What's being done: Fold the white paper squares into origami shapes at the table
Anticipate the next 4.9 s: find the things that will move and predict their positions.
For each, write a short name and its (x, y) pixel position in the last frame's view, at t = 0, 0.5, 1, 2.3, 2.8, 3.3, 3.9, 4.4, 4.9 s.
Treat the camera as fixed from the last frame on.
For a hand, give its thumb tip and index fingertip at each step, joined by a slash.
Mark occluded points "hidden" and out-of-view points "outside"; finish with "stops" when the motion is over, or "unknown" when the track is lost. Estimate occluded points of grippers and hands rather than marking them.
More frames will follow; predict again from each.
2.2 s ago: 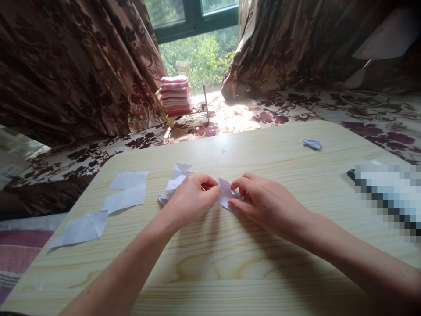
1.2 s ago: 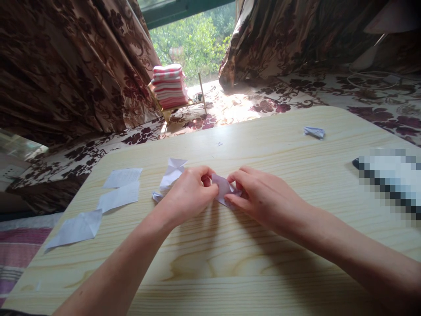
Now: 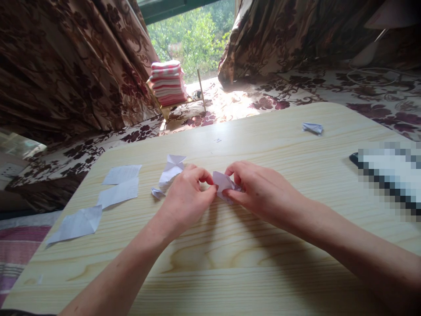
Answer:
small creased white paper square: (223, 183) (224, 183) (225, 183) (229, 190) (230, 191) (235, 192) (234, 193) (228, 196) (226, 199)
left hand: (213, 186)/(214, 189) (215, 185)/(220, 189) (217, 185)/(222, 191) (216, 185)/(220, 192) (217, 186)/(223, 191) (220, 189)/(227, 189) (224, 197)/(225, 198) (216, 202)/(221, 201) (212, 202)/(217, 202)
right hand: (228, 190)/(229, 183) (228, 190)/(230, 181) (228, 189)/(228, 180) (233, 178)/(228, 184) (232, 177)/(226, 183) (232, 176)/(227, 182) (233, 184)/(228, 189) (226, 185)/(226, 190) (226, 186)/(227, 197)

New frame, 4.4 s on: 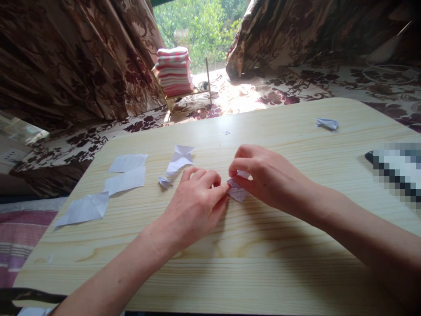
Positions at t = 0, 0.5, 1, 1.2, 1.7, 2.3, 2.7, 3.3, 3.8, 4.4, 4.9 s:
left hand: (225, 193)/(229, 193) (221, 193)/(225, 193) (225, 191)/(229, 192) (226, 189)/(230, 192) (234, 181)/(229, 190) (233, 184)/(232, 186) (234, 182)/(232, 188) (234, 183)/(234, 187) (234, 184)/(235, 186) (233, 183)/(236, 187) (234, 182)/(233, 185)
right hand: (235, 177)/(235, 182) (235, 178)/(236, 189) (248, 177)/(241, 168) (247, 182)/(247, 181) (246, 177)/(249, 182) (250, 180)/(243, 182) (252, 179)/(248, 184) (249, 185)/(242, 190) (253, 185)/(244, 189) (245, 185)/(242, 181) (251, 176)/(247, 179)

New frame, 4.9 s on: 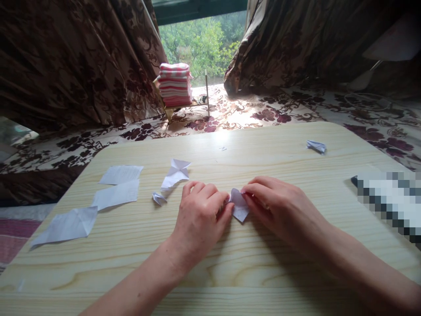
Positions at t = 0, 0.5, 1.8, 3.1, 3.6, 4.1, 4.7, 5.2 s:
small creased white paper square: (239, 205) (241, 207) (242, 197) (239, 192) (235, 189) (236, 188) (237, 192) (239, 192)
left hand: (230, 202)/(229, 204) (232, 197)/(232, 203) (245, 190)/(244, 192) (244, 192)/(248, 201) (236, 181)/(241, 186) (240, 187)/(243, 193) (240, 190)/(242, 199) (241, 189)/(245, 199)
right hand: (247, 196)/(242, 198) (251, 197)/(248, 201) (248, 182)/(244, 191) (250, 182)/(251, 197) (243, 197)/(246, 205) (246, 188)/(245, 191) (246, 188)/(245, 199) (244, 194)/(245, 207)

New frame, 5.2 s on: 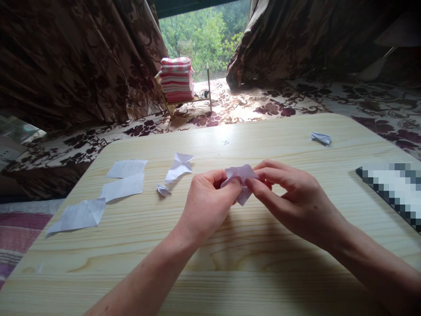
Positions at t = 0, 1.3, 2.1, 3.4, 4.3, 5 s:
small creased white paper square: (241, 182) (242, 191) (242, 187) (240, 195) (245, 183) (250, 180)
left hand: (243, 179)/(247, 188) (243, 182)/(246, 195) (251, 181)/(259, 178) (236, 191)/(248, 187) (237, 176)/(241, 178) (232, 179)/(246, 180)
right hand: (246, 183)/(247, 196) (254, 181)/(251, 184) (253, 177)/(251, 184) (251, 190)/(255, 199) (254, 182)/(253, 187) (265, 176)/(259, 176)

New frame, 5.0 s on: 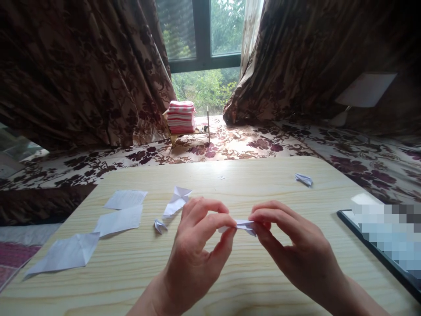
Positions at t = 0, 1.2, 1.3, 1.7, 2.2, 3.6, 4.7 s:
small creased white paper square: (243, 226) (244, 220) (241, 220) (238, 227) (238, 232) stops
left hand: (228, 224)/(239, 228) (234, 222)/(242, 228) (234, 224)/(243, 230) (230, 225)/(237, 228) (235, 225)/(241, 223) (228, 221)/(228, 222) (231, 220)/(231, 222)
right hand: (256, 222)/(250, 225) (250, 226)/(245, 223) (249, 224)/(244, 223) (247, 224)/(245, 226) (244, 225)/(243, 236) (241, 230)/(233, 211) (239, 230)/(232, 222)

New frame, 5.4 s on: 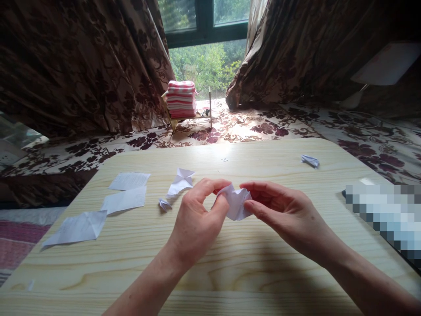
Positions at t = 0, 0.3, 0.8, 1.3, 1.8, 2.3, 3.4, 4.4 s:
small creased white paper square: (235, 201) (232, 200) (232, 198) (237, 204) (238, 208) (234, 198) (234, 205) (227, 196)
left hand: (225, 193)/(232, 188) (229, 189)/(232, 192) (231, 193)/(237, 201) (237, 200)/(237, 199) (237, 203)/(236, 202) (241, 207)/(240, 208) (238, 197)/(247, 200) (237, 201)/(238, 206)
right hand: (244, 203)/(238, 191) (242, 206)/(237, 191) (239, 206)/(237, 201) (236, 204)/(237, 207) (239, 203)/(240, 212) (238, 194)/(239, 204) (243, 198)/(237, 208) (237, 191)/(239, 198)

